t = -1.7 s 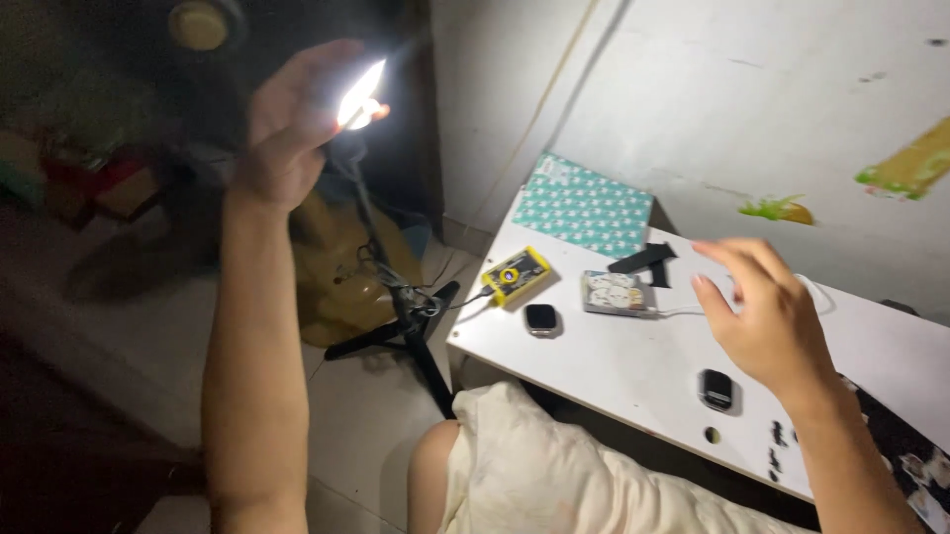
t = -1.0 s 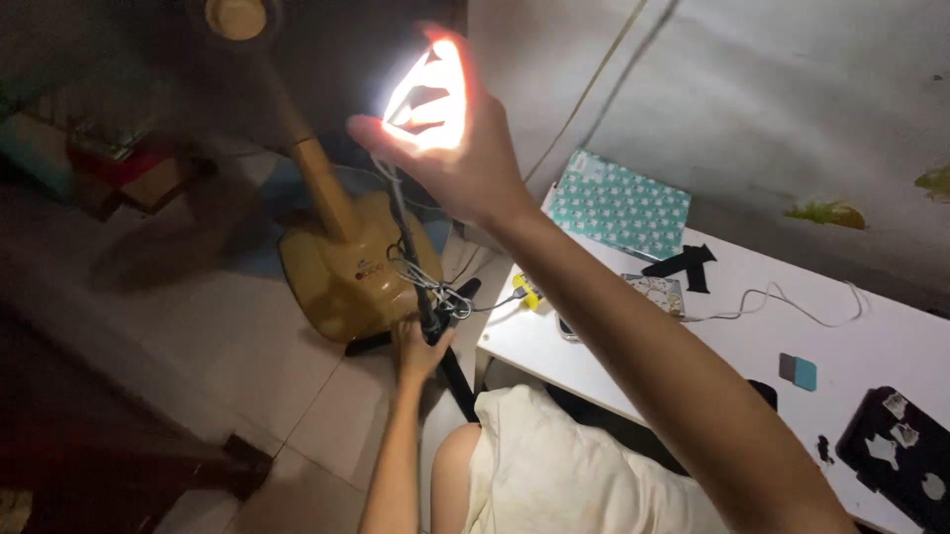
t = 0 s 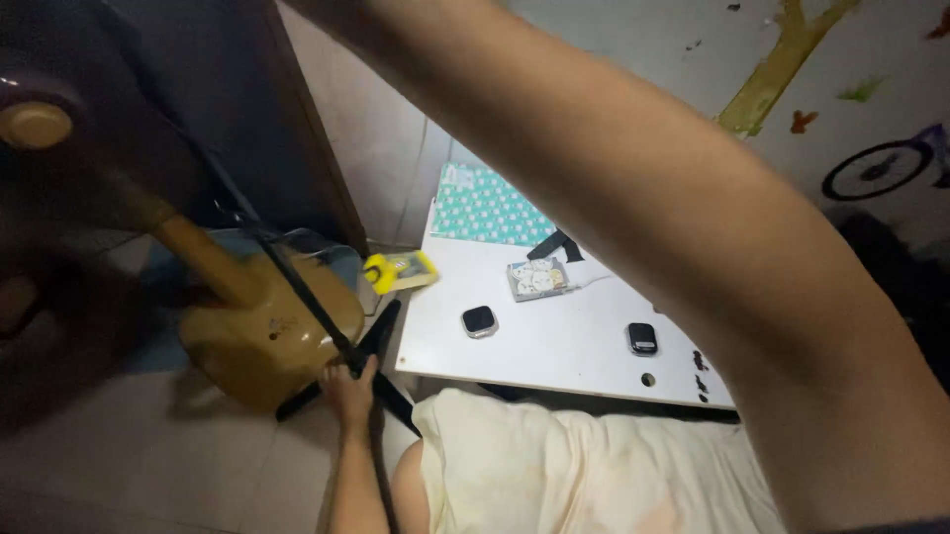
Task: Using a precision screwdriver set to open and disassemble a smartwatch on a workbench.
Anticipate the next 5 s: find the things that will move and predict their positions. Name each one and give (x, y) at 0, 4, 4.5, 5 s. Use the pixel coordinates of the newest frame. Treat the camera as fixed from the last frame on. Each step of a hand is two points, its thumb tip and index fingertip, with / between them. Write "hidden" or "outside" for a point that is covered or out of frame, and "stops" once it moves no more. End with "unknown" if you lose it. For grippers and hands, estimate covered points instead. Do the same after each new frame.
LED lamp on black tripod stand: (249, 220) (212, 246) stops
yellow power bank: (401, 271) (401, 271) (378, 351) (363, 348)
left hand: (379, 351)/(355, 361) (117, 325)/(55, 295) (380, 362)/(329, 349) (438, 389)/(387, 368)
right hand: (114, 135)/(155, 117) (550, 399)/(562, 446) (643, 343)/(629, 312) (605, 347)/(621, 285)

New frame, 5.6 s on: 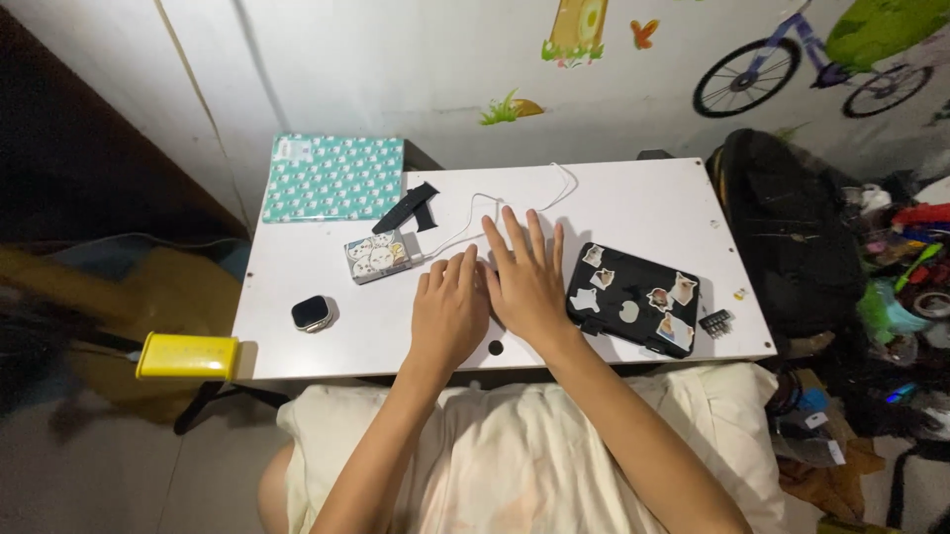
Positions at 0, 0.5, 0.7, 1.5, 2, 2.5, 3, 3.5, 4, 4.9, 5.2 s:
LED lamp on black tripod stand: (45, 323) (45, 323) (45, 323) outside outside outside stops
yellow power bank: (187, 356) (187, 356) (187, 356) (187, 356) (187, 356) (187, 356) (187, 356) (211, 344) (209, 337) stops
left hand: (477, 293)/(471, 250) (459, 291)/(455, 265) (270, 274)/(257, 239) outside outside outside (164, 389)/(119, 408) (235, 350)/(162, 351) (248, 346)/(182, 346) (361, 349)/(343, 345) (487, 276)/(488, 268)
right hand: (485, 266)/(484, 220) (491, 264)/(479, 230) (488, 266)/(475, 240) (485, 277)/(471, 257) (485, 271)/(471, 254) (488, 274)/(476, 256) (491, 273)/(479, 258) (490, 271)/(478, 257) (486, 272)/(477, 258) (498, 274)/(487, 251) (501, 276)/(490, 256)

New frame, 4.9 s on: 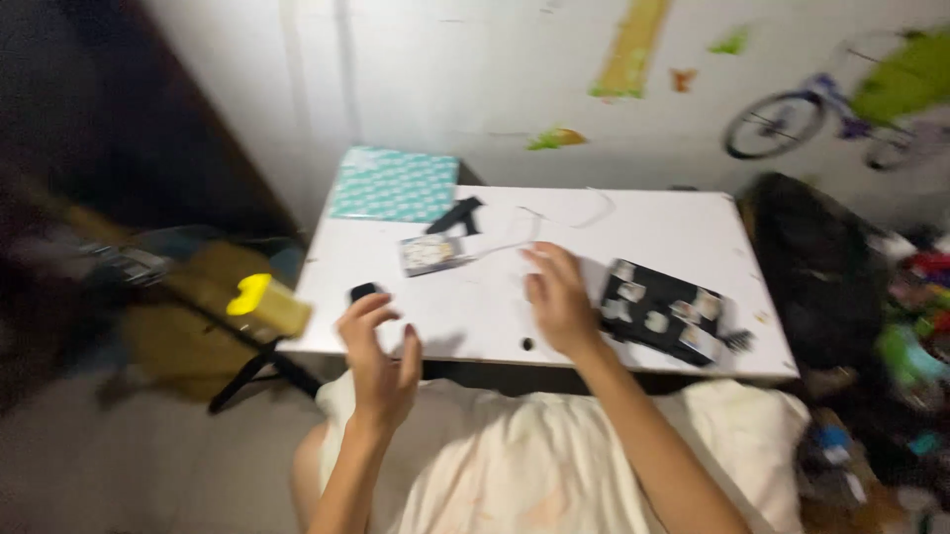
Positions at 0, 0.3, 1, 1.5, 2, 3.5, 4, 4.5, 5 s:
LED lamp on black tripod stand: (126, 264) (126, 264) (126, 264) (126, 264) (126, 264) (190, 224) (160, 233) (172, 280) (179, 284)
left hand: (409, 325)/(395, 318) (524, 274)/(525, 268) (517, 311)/(525, 276) outside/(13, 121) outside (298, 353)/(286, 355) (292, 350)/(284, 360) (289, 365)/(278, 367) (286, 366)/(272, 362)
right hand: (533, 275)/(525, 254) (535, 278)/(527, 259) (526, 292)/(517, 250) (508, 300)/(510, 258) (365, 273)/(363, 214) (324, 326)/(316, 285) (325, 338)/(315, 299) (342, 334)/(336, 294) (393, 331)/(392, 287)

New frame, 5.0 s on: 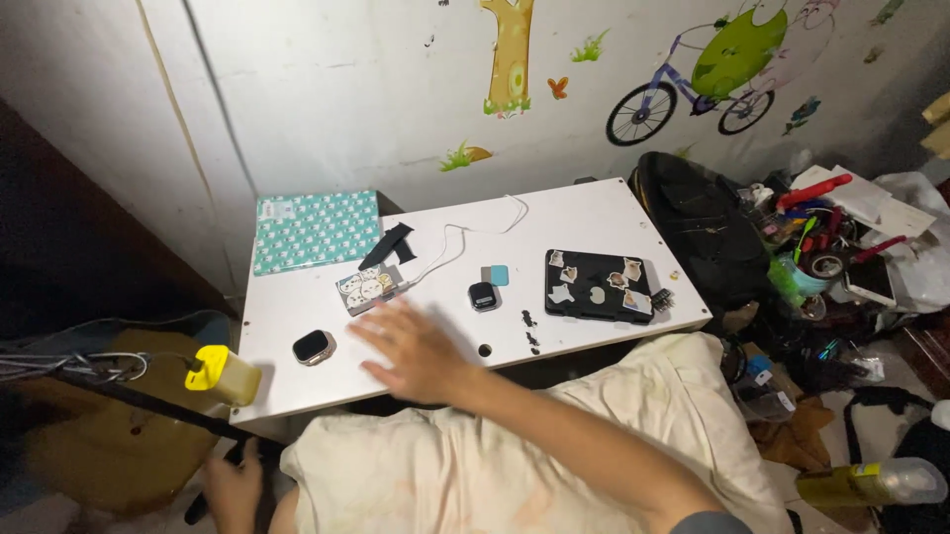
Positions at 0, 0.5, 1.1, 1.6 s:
LED lamp on black tripod stand: (97, 386) (130, 393) stops
black smartwatch body: (482, 295) (482, 295) (482, 295) (470, 274)
left hand: (245, 443)/(227, 444) (394, 334)/(396, 313) (480, 316)/(474, 282) (466, 303)/(454, 271)
right hand: (361, 368)/(350, 324) (450, 303)/(456, 262) (485, 284)/(463, 261) (469, 284)/(464, 253)

